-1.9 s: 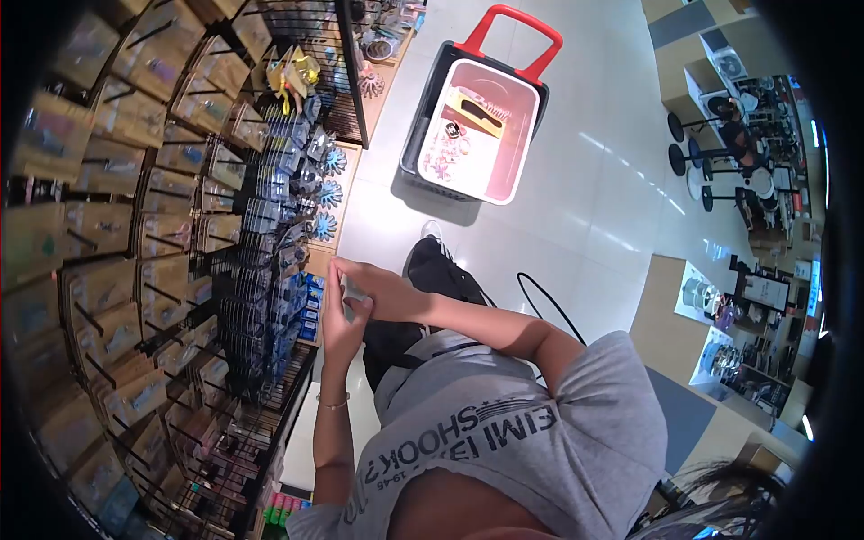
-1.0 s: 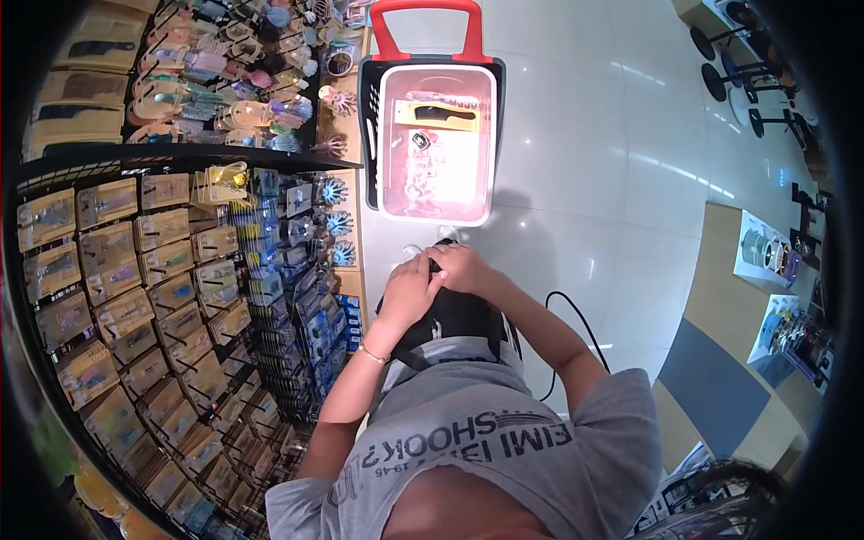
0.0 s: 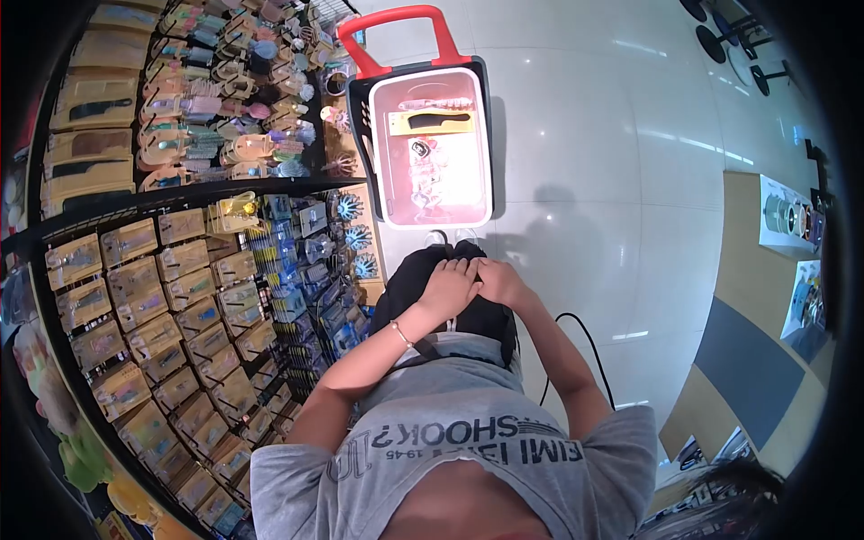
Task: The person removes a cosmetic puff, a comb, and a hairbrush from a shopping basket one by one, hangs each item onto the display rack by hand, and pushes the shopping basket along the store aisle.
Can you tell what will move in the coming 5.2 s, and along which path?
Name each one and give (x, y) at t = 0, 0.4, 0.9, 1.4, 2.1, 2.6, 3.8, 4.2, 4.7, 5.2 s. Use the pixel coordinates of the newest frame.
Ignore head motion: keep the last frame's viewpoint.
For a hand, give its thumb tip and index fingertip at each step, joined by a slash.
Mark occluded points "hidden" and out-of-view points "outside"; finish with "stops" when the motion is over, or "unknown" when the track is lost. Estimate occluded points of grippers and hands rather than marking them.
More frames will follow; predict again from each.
cosmetic puff in clear octagonal case: hidden hidden hidden hidden (441, 186) (446, 189) (427, 222) (387, 219) (352, 233) (399, 286)
left hand: (478, 285)/(474, 263) (440, 278)/(436, 254) (393, 245)/(390, 231) (414, 228)/(414, 218) (442, 193)/(434, 181) (444, 198)/(442, 189) (426, 237)/(417, 212) (394, 242)/(375, 208) (360, 261)/(324, 224) (409, 307)/(375, 273)
right hand: (475, 282)/(474, 264) (444, 285)/(445, 264) (368, 268)/(374, 250) (390, 219)/(397, 215) (442, 188)/(449, 191) (451, 198)/(459, 201) (432, 224)/(439, 227) (393, 221)/(400, 220) (366, 235)/(370, 227) (411, 282)/(410, 266)

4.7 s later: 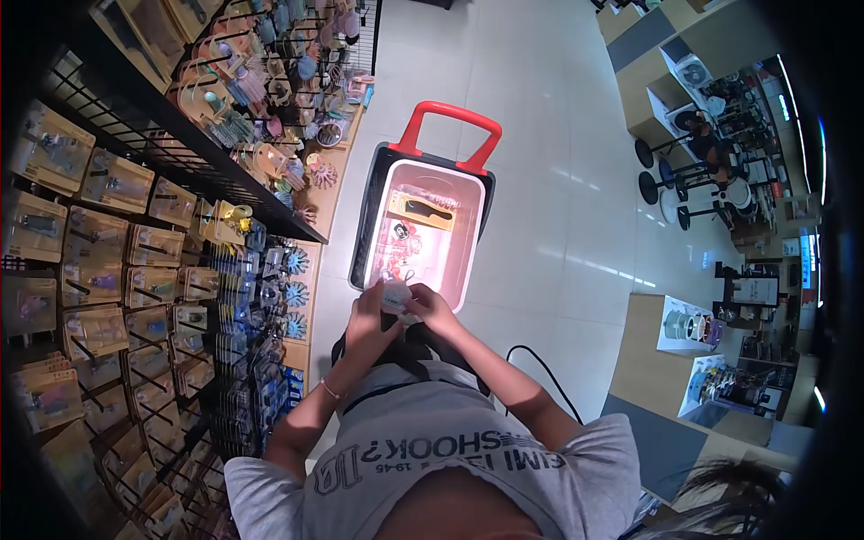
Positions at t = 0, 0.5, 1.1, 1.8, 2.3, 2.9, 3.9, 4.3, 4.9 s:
cosmetic puff in clear octagonal case: (396, 296) (429, 353) (400, 441) (307, 535) outside outside outside outside outside
left hand: (403, 323)/(380, 280) (437, 372)/(421, 338) (417, 441)/(378, 442) (327, 532)/(288, 539) outside outside outside outside outside
right hand: (404, 301)/(404, 294) (438, 351)/(434, 337) (411, 439)/(394, 426) (322, 535)/(294, 526) outside outside outside outside/(257, 537) outside/(261, 538)

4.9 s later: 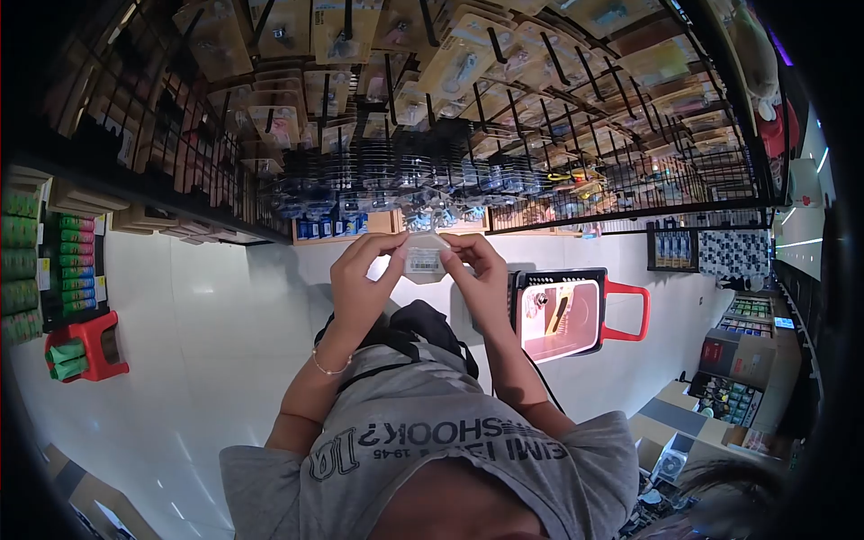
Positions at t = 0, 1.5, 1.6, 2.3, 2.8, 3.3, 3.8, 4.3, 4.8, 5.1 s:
cosmetic puff in clear octagonal case: (424, 258) (560, 331) (565, 334) (610, 352) (607, 346) (588, 328) (539, 294) (440, 303) (399, 321) (404, 330)
left hand: (404, 252)/(401, 236) (550, 325)/(549, 316) (559, 328)/(558, 319) (611, 348)/(608, 340) (608, 343)/(604, 332) (582, 335)/(577, 320) (534, 322)/(549, 316) (441, 322)/(411, 286) (382, 339)/(369, 310) (386, 345)/(369, 309)
right hand: (443, 253)/(444, 240) (572, 330)/(569, 318) (576, 331)/(573, 321) (616, 351)/(614, 343) (612, 347)/(608, 340) (599, 333)/(601, 320) (545, 305)/(539, 272) (450, 302)/(436, 277) (410, 320)/(392, 287) (414, 330)/(396, 295)

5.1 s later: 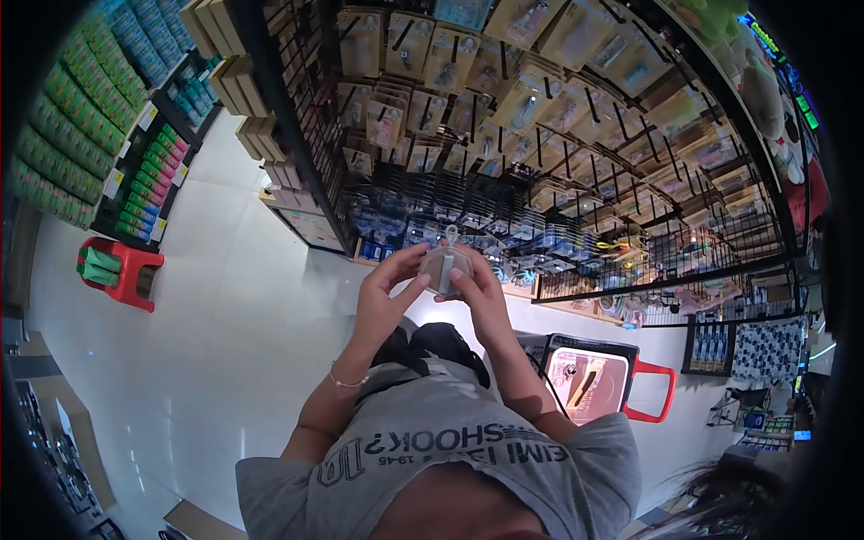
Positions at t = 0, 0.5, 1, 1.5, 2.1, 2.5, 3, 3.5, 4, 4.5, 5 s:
cosmetic puff in clear octagonal case: (445, 271) (504, 292) (559, 322) (519, 310) (474, 278) (417, 255) (421, 250) (502, 256) (590, 302) (629, 354) (638, 370)
left hand: (427, 279)/(423, 246) (487, 295)/(485, 264) (545, 319)/(545, 296) (496, 312)/(495, 292) (452, 276)/(459, 270) (392, 254)/(402, 249) (397, 249)/(405, 243) (493, 279)/(486, 237) (582, 291)/(594, 289) (623, 344)/(630, 344) (632, 361)/(639, 363)
right hand: (454, 270)/(447, 245) (518, 303)/(520, 271) (569, 334)/(574, 305) (535, 320)/(535, 289) (492, 283)/(488, 253) (438, 255)/(432, 229) (444, 247)/(436, 228) (507, 279)/(513, 254) (585, 343)/(598, 317) (624, 384)/(640, 365) (636, 401)/(644, 385)

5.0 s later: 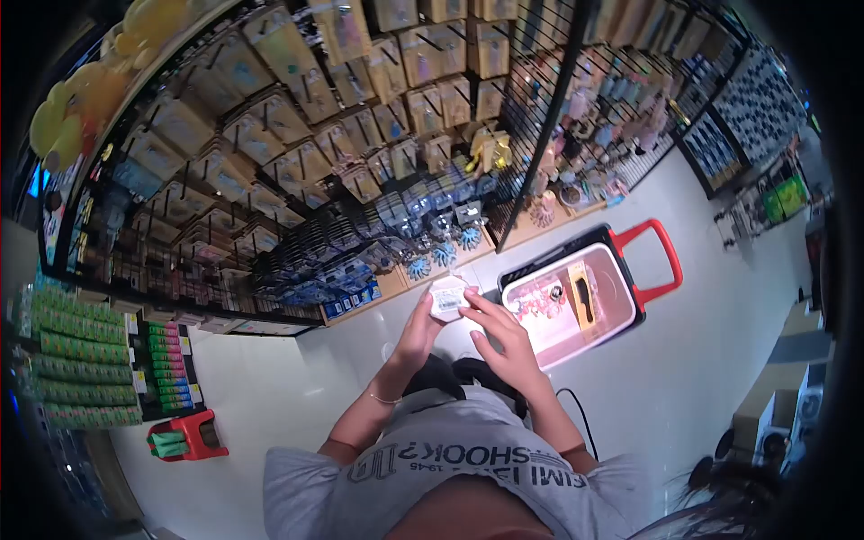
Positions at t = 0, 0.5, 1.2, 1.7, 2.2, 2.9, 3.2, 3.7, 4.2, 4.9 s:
cosmetic puff in clear octagonal case: (450, 298) (340, 294) (112, 247) (104, 229) (110, 204) hidden hidden hidden hidden hidden
left hand: (428, 295)/(462, 284) (330, 297)/(344, 278) (111, 250)/(107, 243) (101, 231)/(103, 226) (113, 211)/(107, 207) (208, 279)/(210, 261) (285, 303)/(294, 293) (409, 345)/(420, 322) (476, 381)/(476, 373) (543, 379)/(533, 374)
right hand: (478, 334)/(466, 311) (377, 301)/(363, 270) (126, 253)/(112, 235) (113, 232)/(102, 217) (117, 211)/(110, 190) (209, 290)/(201, 263) (278, 321)/(282, 302) (401, 341)/(413, 331) (470, 383)/(477, 379) (530, 382)/(530, 386)

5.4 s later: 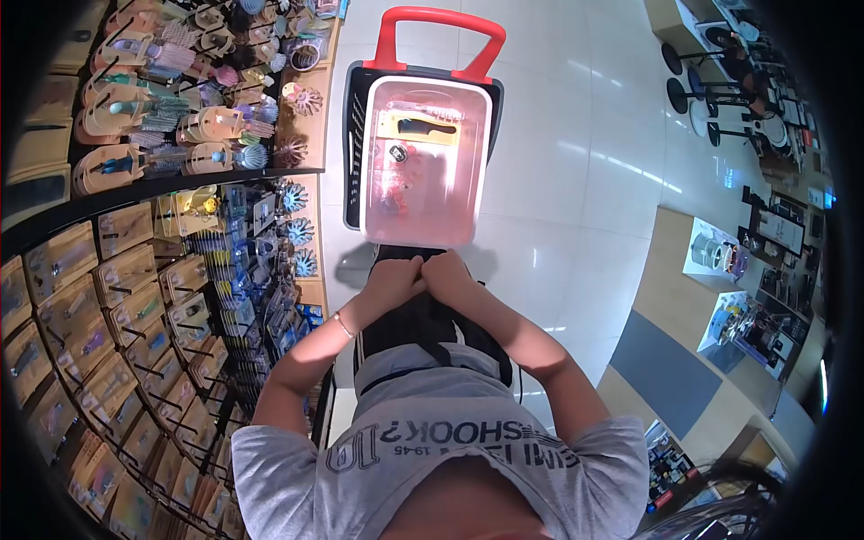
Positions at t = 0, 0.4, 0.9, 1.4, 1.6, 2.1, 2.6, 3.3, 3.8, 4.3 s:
left hand: (425, 280)/(414, 273) (434, 263)/(433, 256) (434, 283)/(427, 283) (440, 285)/(432, 286) (441, 290)/(431, 290) (422, 285)/(420, 281) (412, 275)/(408, 280) (413, 267)/(405, 269) (338, 262)/(343, 266) (340, 285)/(347, 286)
right hand: (430, 281)/(434, 280) (427, 277)/(440, 268) (430, 293)/(431, 287) (433, 296)/(439, 289) (434, 300)/(439, 293) (419, 298)/(421, 288) (406, 292)/(408, 279) (414, 283)/(411, 272) (459, 32)/outside (457, 20)/(469, 11)

